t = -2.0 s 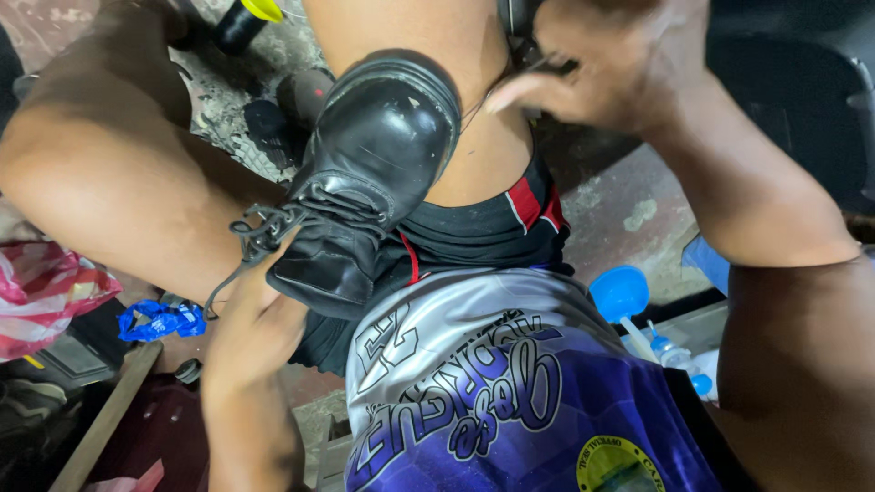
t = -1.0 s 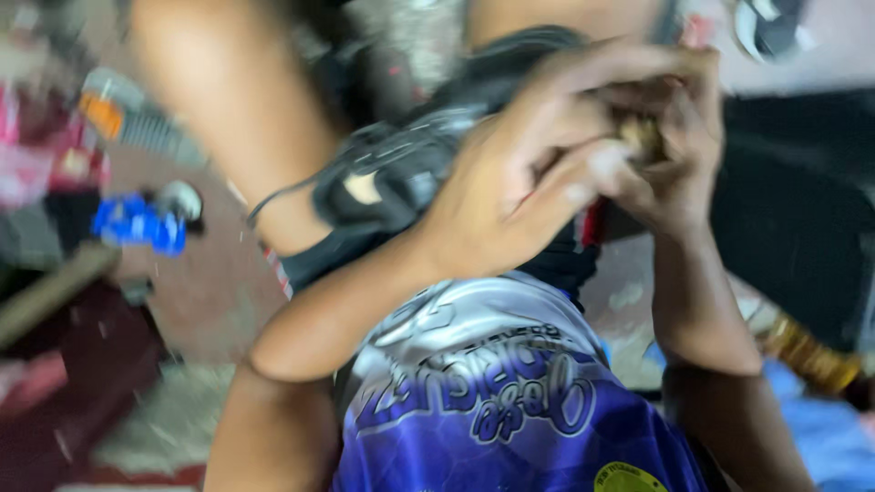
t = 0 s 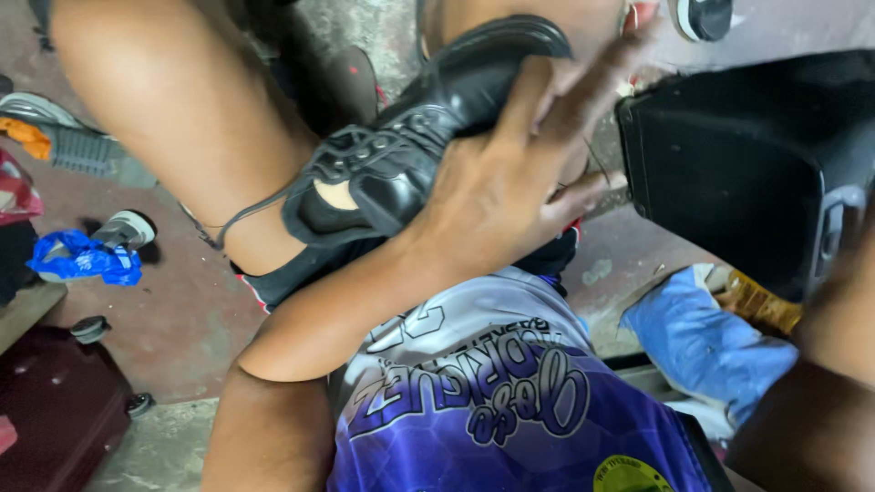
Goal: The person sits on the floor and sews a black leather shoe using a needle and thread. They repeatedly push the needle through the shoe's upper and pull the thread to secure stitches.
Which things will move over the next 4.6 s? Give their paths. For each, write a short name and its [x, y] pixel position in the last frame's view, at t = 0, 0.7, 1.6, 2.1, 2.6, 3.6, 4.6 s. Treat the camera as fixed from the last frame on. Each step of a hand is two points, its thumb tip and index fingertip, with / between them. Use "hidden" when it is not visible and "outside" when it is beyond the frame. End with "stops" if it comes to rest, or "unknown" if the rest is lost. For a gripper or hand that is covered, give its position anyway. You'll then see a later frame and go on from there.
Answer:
black leather shoe: [417, 137] [449, 131] [448, 127] [436, 127] [435, 132] [422, 125] [433, 145]
wooden-handled sewing awl: hidden hidden [620, 100] [619, 104] [618, 108] [734, 136] hidden
black sewing thread: [596, 161] hidden [569, 130] [580, 125] [612, 78] [602, 146] [596, 71]
left hand: [603, 188]/[617, 60] [364, 227]/[350, 239] [295, 232]/[274, 234] [297, 243]/[278, 263] [215, 279]/[213, 270] [368, 211]/[351, 214] [398, 216]/[388, 183]

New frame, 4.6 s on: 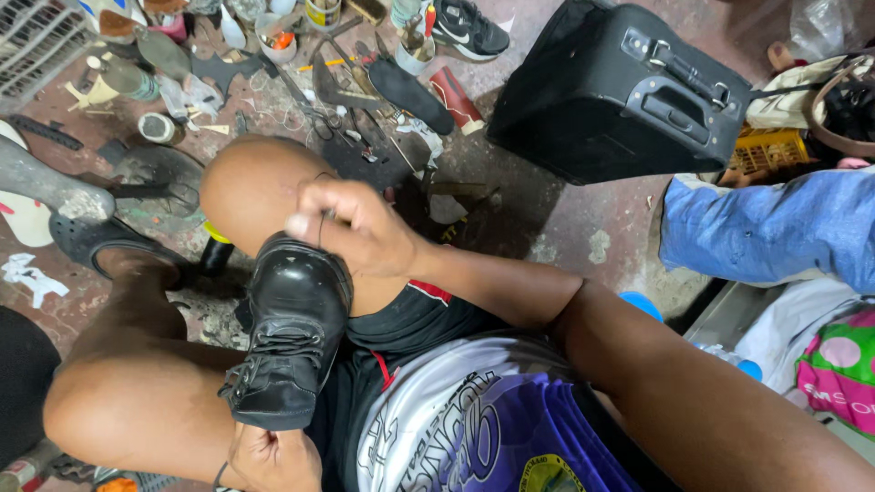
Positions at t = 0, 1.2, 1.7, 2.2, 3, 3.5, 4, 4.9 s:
black leather shoe: [291, 328] [307, 311] [289, 336] [304, 307] [290, 305] [294, 295] [288, 311] [254, 332]
wooden-handled sewing awl: hidden [365, 227] [391, 212] [365, 231] [318, 265] [315, 263] [308, 262] [335, 219]
black sewing thread: [321, 230] [327, 239] [346, 237] [351, 234] [343, 221] hidden hidden hidden
left hand: [288, 394]/[276, 376] [208, 322]/[217, 268] [218, 480]/[242, 441] [227, 307]/[219, 280] [263, 231]/[265, 218] [266, 231]/[278, 215] [270, 256]/[277, 221] [231, 254]/[221, 226]
right hand: [296, 220]/[320, 234] [342, 207]/[349, 229] [376, 179]/[376, 202] [412, 192]/[398, 196] [354, 254]/[323, 253] [347, 246]/[317, 251] [336, 250]/[316, 253] [296, 259]/[285, 244]

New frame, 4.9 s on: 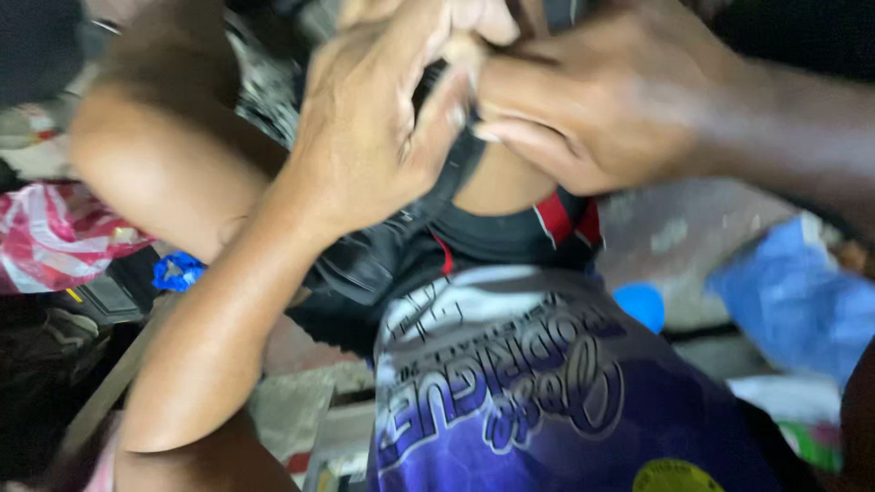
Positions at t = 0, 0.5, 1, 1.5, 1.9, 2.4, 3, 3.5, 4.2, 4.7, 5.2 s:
black leather shoe: [396, 212] [390, 178] [389, 178] [419, 147] [420, 148] [401, 166] [401, 163] [401, 170] [364, 184] [368, 175] [369, 182]
wooden-handled sewing awl: [553, 102] [585, 77] [585, 82] [630, 89] [636, 78] [618, 116] [566, 129] [590, 141] [522, 163] [504, 159] [502, 177]
black sewing thread: hidden [228, 232] [245, 244] [281, 284] [276, 287] [270, 290] [262, 294] hidden hidden hidden hidden
left hand: [421, 87]/[443, 42] [298, 274]/[265, 263] [307, 265]/[286, 257] [290, 335]/[286, 332] [235, 344]/[228, 336] [301, 312]/[295, 309] [363, 229]/[380, 226] [381, 224]/[390, 186] [361, 222]/[368, 181] [366, 213]/[374, 172] [344, 203]/[347, 159]
right hand: [491, 142]/[490, 111] [543, 93]/[556, 95] [543, 86]/[561, 92] [581, 86]/[575, 84] [579, 79]/[575, 77] [577, 108]/[572, 112] [553, 139]/[555, 127] [542, 165]/[547, 146] [518, 173]/[529, 159] [509, 165]/[520, 148] [492, 186]/[514, 170]

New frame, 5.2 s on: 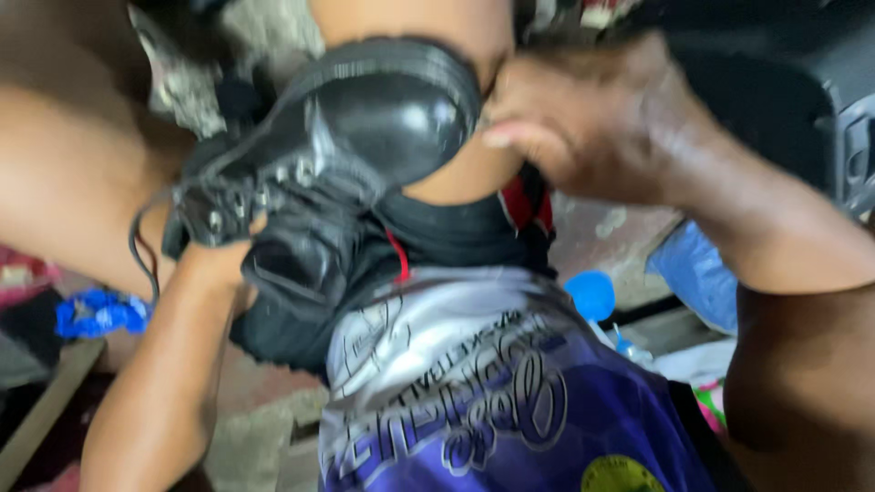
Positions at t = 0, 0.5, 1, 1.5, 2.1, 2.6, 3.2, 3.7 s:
black leather shoe: [328, 167] [310, 173] [313, 151] [320, 159] [323, 157] [323, 164] [319, 160] [300, 188]
wooden-handled sewing awl: [489, 123] [473, 134] [477, 109] [512, 116] [476, 119] [482, 126] [479, 122] hidden
right hand: [479, 133]/[502, 114] [477, 143]/[496, 120] [471, 120]/[491, 97] [482, 129]/[505, 113] [470, 134]/[498, 104] [482, 136]/[509, 117] [496, 145]/[508, 116] [519, 141]/[534, 101]

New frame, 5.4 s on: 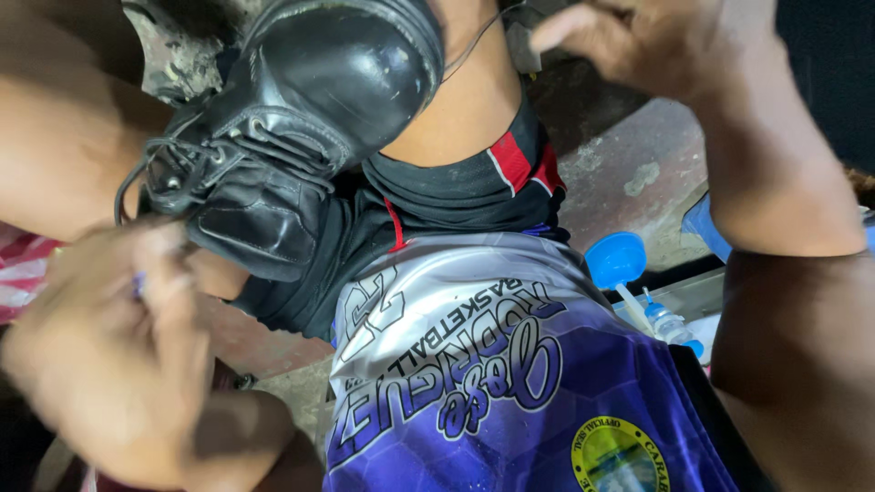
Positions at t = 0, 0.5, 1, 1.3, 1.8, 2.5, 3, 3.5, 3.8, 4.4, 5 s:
black leather shoe: [294, 130] [262, 130] [254, 129] [234, 131] [261, 143] [240, 147] [281, 121] [286, 120] [264, 130] [273, 121] [280, 119]
wooden-handled sewing awl: hidden hidden [567, 102] [510, 83] hidden hidden [481, 70] [476, 65] [463, 52] [481, 67] [463, 74]
black sewing thread: [479, 38] [483, 25] [446, 43] [420, 55] [475, 147] [460, 128] [455, 53] [137, 271] [425, 85] [440, 82] [452, 80]
left hand: [170, 258]/[179, 230] [480, 95]/[477, 60] [415, 104]/[439, 21] [403, 98]/[406, 11] [456, 152]/[436, 50] [416, 171]/[392, 79] [225, 224]/[212, 255] [50, 320]/[59, 338] [181, 247]/[179, 219] [228, 186]/[225, 204] [238, 189]/[225, 179]
right hand: [566, 62]/[625, 22] [490, 148]/[556, 75] [512, 130]/[524, 110] [456, 98]/[488, 84] [510, 50]/[528, 32] [530, 76]/[511, 24] [405, 114]/outside [423, 99]/outside [412, 110]/outside [413, 136]/outside [456, 101]/[479, 65]

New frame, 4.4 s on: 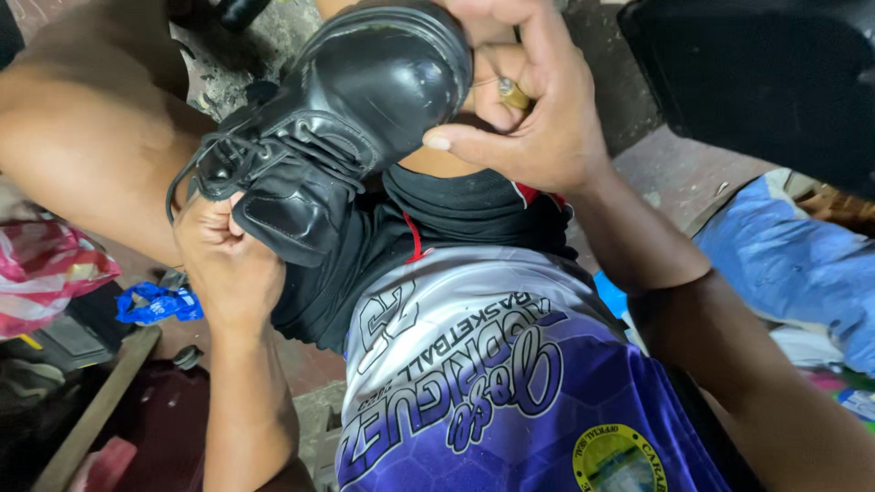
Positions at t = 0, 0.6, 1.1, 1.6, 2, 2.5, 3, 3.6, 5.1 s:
black leather shoe: [328, 137] [331, 137] [329, 144] [367, 132] [360, 72] [297, 151] [355, 145] [331, 150] [390, 141]
wooden-handled sewing awl: [513, 93] [500, 97] [487, 100] [527, 42] outside [472, 65] [607, 33] [449, 135] [473, 129]
black sewing thread: [478, 104] [487, 104] [512, 62] [548, 4] outside [132, 238] [488, 50] [525, 58] [525, 58]
left hand: [279, 195]/[277, 210] [289, 197]/[279, 187] [319, 209]/[311, 196] [399, 187]/[324, 115] [492, 100]/outside [245, 225]/[263, 197] [329, 214]/[228, 99] [392, 214]/[383, 55] [451, 184]/[452, 69]
right hand: [450, 151]/[480, 9] [489, 121]/[510, 91] [417, 70]/[450, 88] [506, 17]/[509, 80] outside/[501, 17] [397, 13]/[437, 58] outside [496, 135]/[472, 114] [509, 122]/[488, 117]

